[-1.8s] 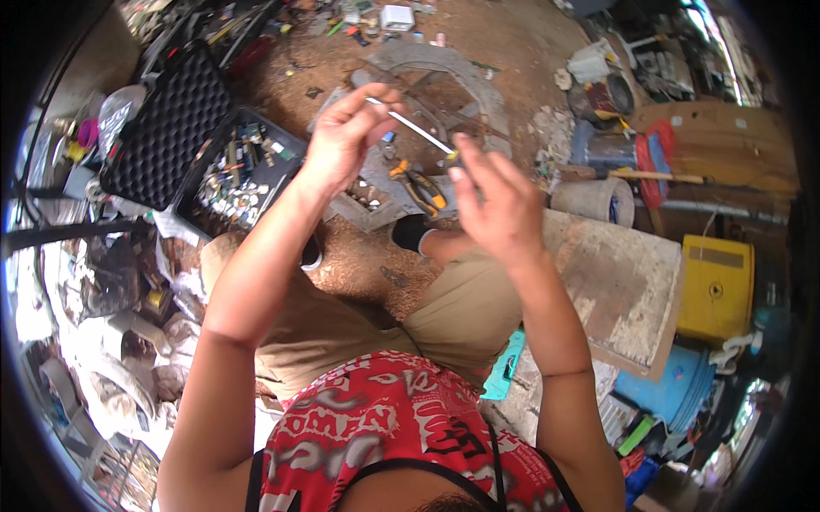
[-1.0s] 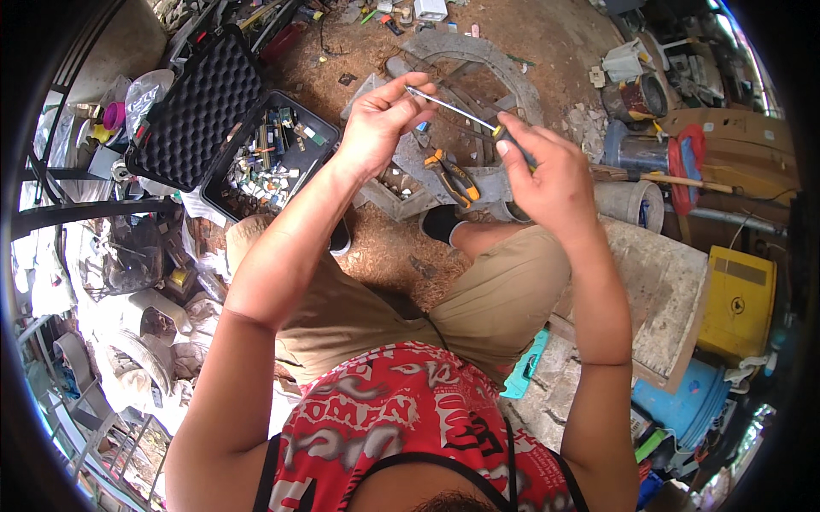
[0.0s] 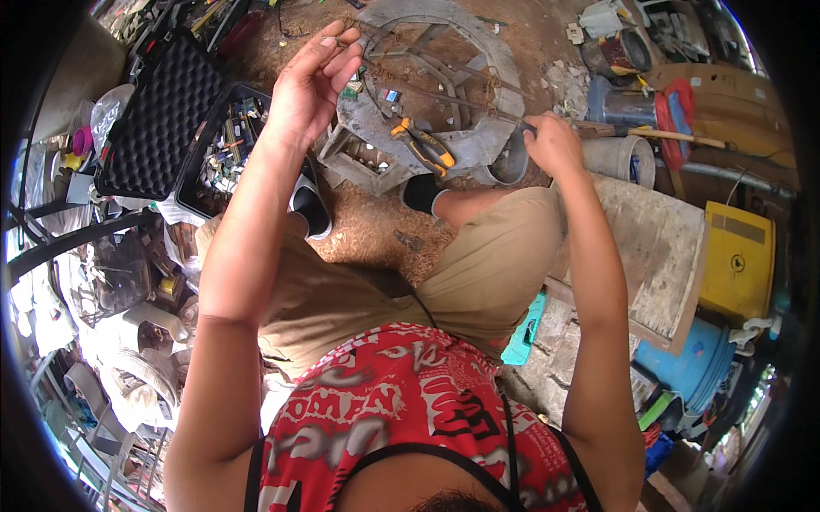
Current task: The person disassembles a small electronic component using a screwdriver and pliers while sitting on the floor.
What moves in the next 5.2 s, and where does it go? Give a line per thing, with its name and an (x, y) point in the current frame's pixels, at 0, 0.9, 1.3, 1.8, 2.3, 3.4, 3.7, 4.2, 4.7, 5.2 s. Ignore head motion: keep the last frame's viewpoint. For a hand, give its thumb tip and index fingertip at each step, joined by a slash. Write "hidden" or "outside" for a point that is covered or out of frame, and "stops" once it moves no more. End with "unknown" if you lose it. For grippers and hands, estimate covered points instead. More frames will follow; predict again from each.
screwdriver with black and yellow handle: (528, 129) hidden hidden hidden hidden (482, 121) (482, 121) (482, 121) hidden hidden
pliers with orange and black handles: (418, 142) (466, 96) (441, 96) (433, 97) (434, 110) (454, 130) (451, 110) (438, 120) (459, 100) (455, 57)
small green circuit board with metal connector: (340, 41) (359, 43) (376, 58) (377, 60) (376, 77) (392, 95) (391, 71) (369, 50) (395, 68) (425, 86)
left hand: (323, 40)/(339, 26) (356, 51)/(362, 18) (371, 62)/(386, 38) (374, 69)/(388, 41) (373, 83)/(390, 64) (383, 104)/(408, 83) (384, 78)/(393, 65) (363, 59)/(369, 38) (387, 73)/(381, 58) (413, 99)/(423, 69)
right hand: (529, 132)/(529, 120) (460, 129)/(458, 123) (452, 131)/(453, 103) (449, 133)/(448, 102) (457, 139)/(451, 139) (479, 170)/(482, 169) (474, 143)/(464, 146) (455, 164)/(437, 137) (442, 128)/(443, 112) (427, 94)/(432, 75)

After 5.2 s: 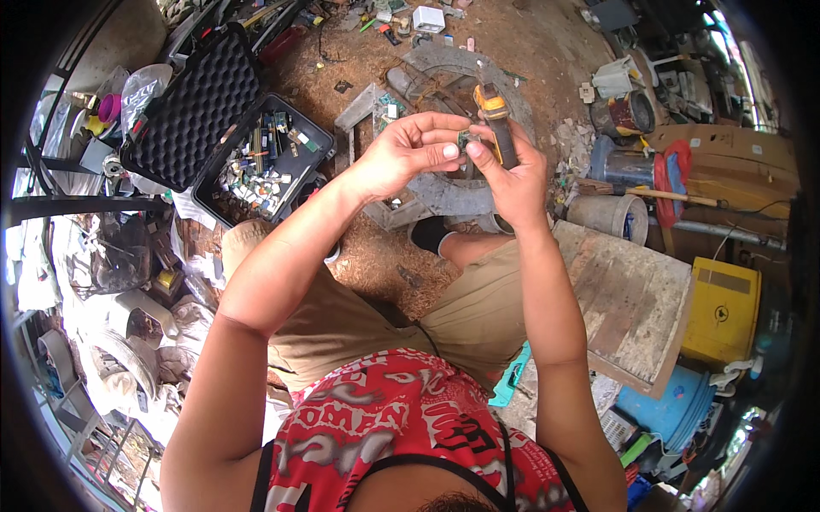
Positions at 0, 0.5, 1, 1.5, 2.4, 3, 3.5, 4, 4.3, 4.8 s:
pliers with orange and black handles: (496, 118) (517, 133) (467, 174) (469, 175) (477, 174) (491, 157) (484, 151) (500, 140) (485, 154) (494, 138)
small green circuit board with metal connector: (468, 140) (452, 128) (434, 112) (440, 118) (432, 122) (443, 113) (436, 113) (433, 113) (426, 108) (425, 106)
left hand: (458, 149)/(467, 123) (445, 147)/(446, 120) (431, 129)/(427, 102) (432, 135)/(434, 106) (431, 134)/(426, 115) (449, 148)/(433, 99) (431, 132)/(437, 116) (420, 123)/(419, 114) (413, 103)/(419, 100) (417, 111)/(418, 100)
right hand: (469, 146)/(474, 130) (495, 161)/(494, 137) (477, 213)/(475, 183) (481, 214)/(473, 194) (497, 213)/(495, 208) (508, 203)/(505, 195) (519, 192)/(515, 187) (537, 184)/(527, 185) (505, 197)/(494, 190) (502, 183)/(505, 152)

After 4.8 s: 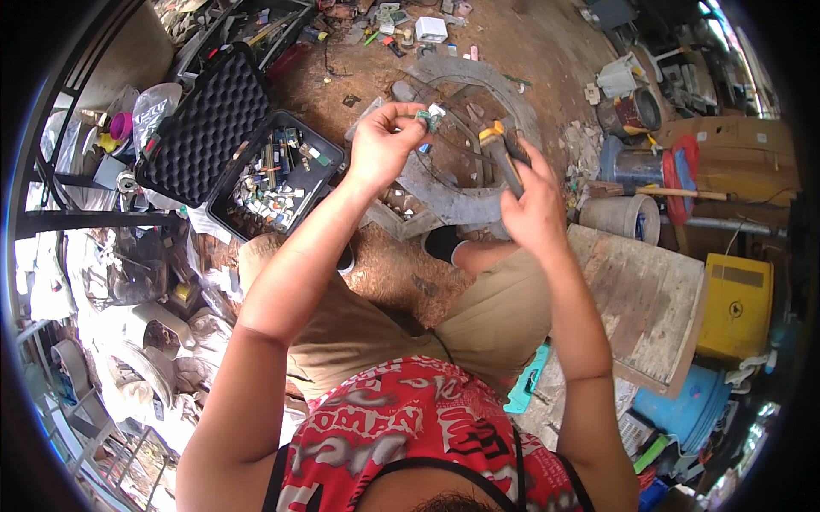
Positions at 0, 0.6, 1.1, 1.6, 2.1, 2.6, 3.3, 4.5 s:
pliers with orange and black handles: (498, 146) (472, 151) (471, 150) (470, 151) (468, 153) (519, 143) (466, 168) (444, 196)
small green circuit board with metal connector: (429, 118) (430, 114) (438, 117) (436, 109) (434, 118) (396, 91) (403, 95) (576, 189)
left hand: (421, 124)/(422, 112) (432, 126)/(425, 114) (435, 131)/(430, 117) (431, 121)/(428, 111) (420, 115)/(425, 111) (384, 91)/(387, 86) (391, 93)/(395, 90) (393, 125)/(381, 109)
right hand: (508, 190)/(510, 159) (482, 198)/(486, 162) (481, 195)/(483, 162) (488, 188)/(490, 167) (471, 203)/(462, 196) (509, 189)/(501, 179) (468, 192)/(478, 179) (576, 198)/(576, 195)

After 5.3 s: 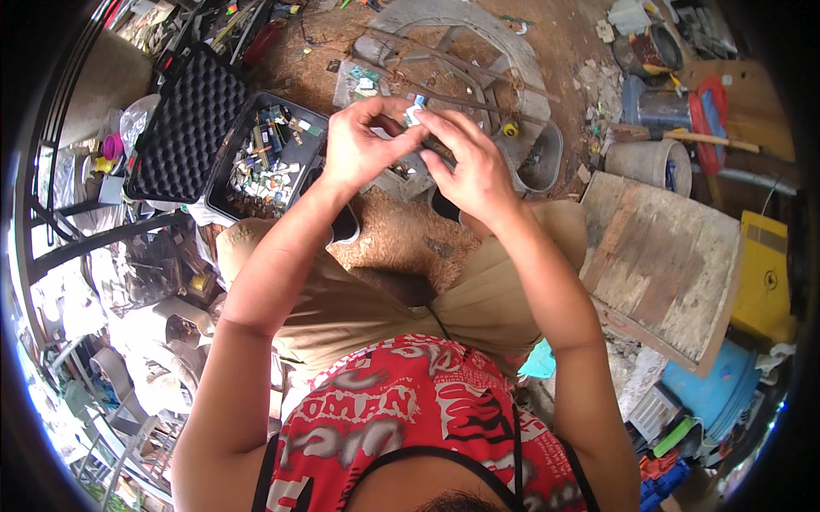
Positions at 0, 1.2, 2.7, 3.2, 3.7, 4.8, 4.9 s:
screwdriver with black and yellow handle: (510, 129) (510, 129) (379, 124) (397, 129) (392, 129) (411, 115) (408, 122)
small metal-cased electronic component: (413, 115) (420, 121) (338, 66) (342, 68) (335, 67) (354, 70) (353, 70)
left hand: (419, 128)/(407, 106) (403, 115)/(419, 99) (308, 59)/(337, 44) (316, 60)/(338, 52) (309, 57)/(342, 50) (324, 59)/(356, 53) (322, 58)/(358, 52)
right hand: (433, 150)/(427, 112) (416, 131)/(420, 106) (422, 156)/(406, 113) (414, 146)/(403, 108) (407, 140)/(397, 107) (427, 130)/(424, 101) (427, 135)/(423, 106)

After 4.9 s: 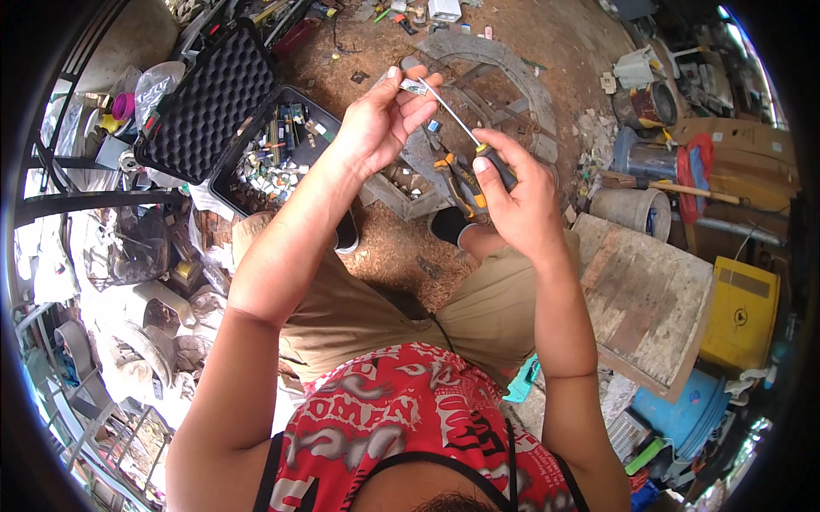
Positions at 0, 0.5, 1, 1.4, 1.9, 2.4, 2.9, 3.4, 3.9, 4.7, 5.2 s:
screwdriver with black and yellow handle: (480, 147) (465, 110) (423, 140) (448, 126) (472, 129) (469, 134) (457, 124) (446, 117) (430, 120) (435, 128) (440, 132)
pliers with orange and black handles: (455, 177) (455, 177) (455, 177) (455, 177) (455, 177) (455, 177) (455, 177) (455, 177) (496, 159) (641, 107) (468, 136)
small metal-cased electronic component: (414, 87) (439, 123) (407, 147) (418, 146) stops
left hand: (389, 69)/(421, 72) (417, 100)/(439, 103) (407, 153)/(405, 144) (413, 155)/(409, 140) (414, 156)/(412, 144) (414, 156)/(413, 146) (413, 155)/(409, 146) (418, 154)/(409, 144) stops
right hand: (482, 161)/(482, 135) (457, 130)/(471, 100) (420, 149)/(423, 128) (442, 138)/(450, 120) (479, 149)/(483, 124) (458, 140)/(473, 114) (444, 134)/(456, 102) (429, 129)/(441, 92) (420, 138)/(452, 68) (555, 133)/(587, 77) (491, 155)/(512, 109)

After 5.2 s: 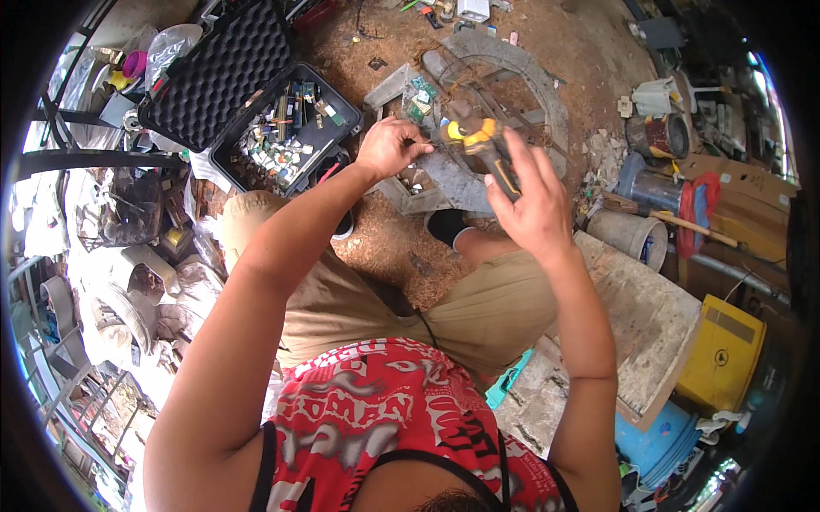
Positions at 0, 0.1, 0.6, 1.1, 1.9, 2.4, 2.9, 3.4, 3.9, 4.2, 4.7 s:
screwdriver with black and yellow handle: (452, 132) (455, 139) (489, 164) (503, 177) (513, 181) (506, 176) (527, 161) (530, 173) (543, 165) (504, 157) (504, 157)
pliers with orange and black handles: (484, 145) (548, 140) (463, 171) (479, 179) stops
small metal-cased electronic component: (432, 146) (429, 144) (446, 124) (443, 119) (450, 105) (451, 103) (453, 105) (445, 90) (460, 108) (477, 145) (481, 140)
left hand: (431, 151)/(418, 145) (431, 150)/(418, 144) (441, 123)/(435, 115) (445, 129)/(455, 111) (448, 118)/(454, 93) (453, 109)/(459, 81) (460, 116)/(464, 87) (439, 89)/(456, 79) (453, 114)/(475, 94) (470, 151)/(490, 137) (476, 148)/(493, 132)
right hand: (504, 166)/(532, 123) (521, 161)/(553, 131) (456, 187)/(481, 162) (509, 206)/(515, 172) (514, 199)/(521, 171) (507, 193)/(518, 160) (533, 177)/(535, 149) (536, 188)/(541, 159) (533, 181)/(541, 157) (486, 159)/(491, 134) (491, 147)/(498, 136)

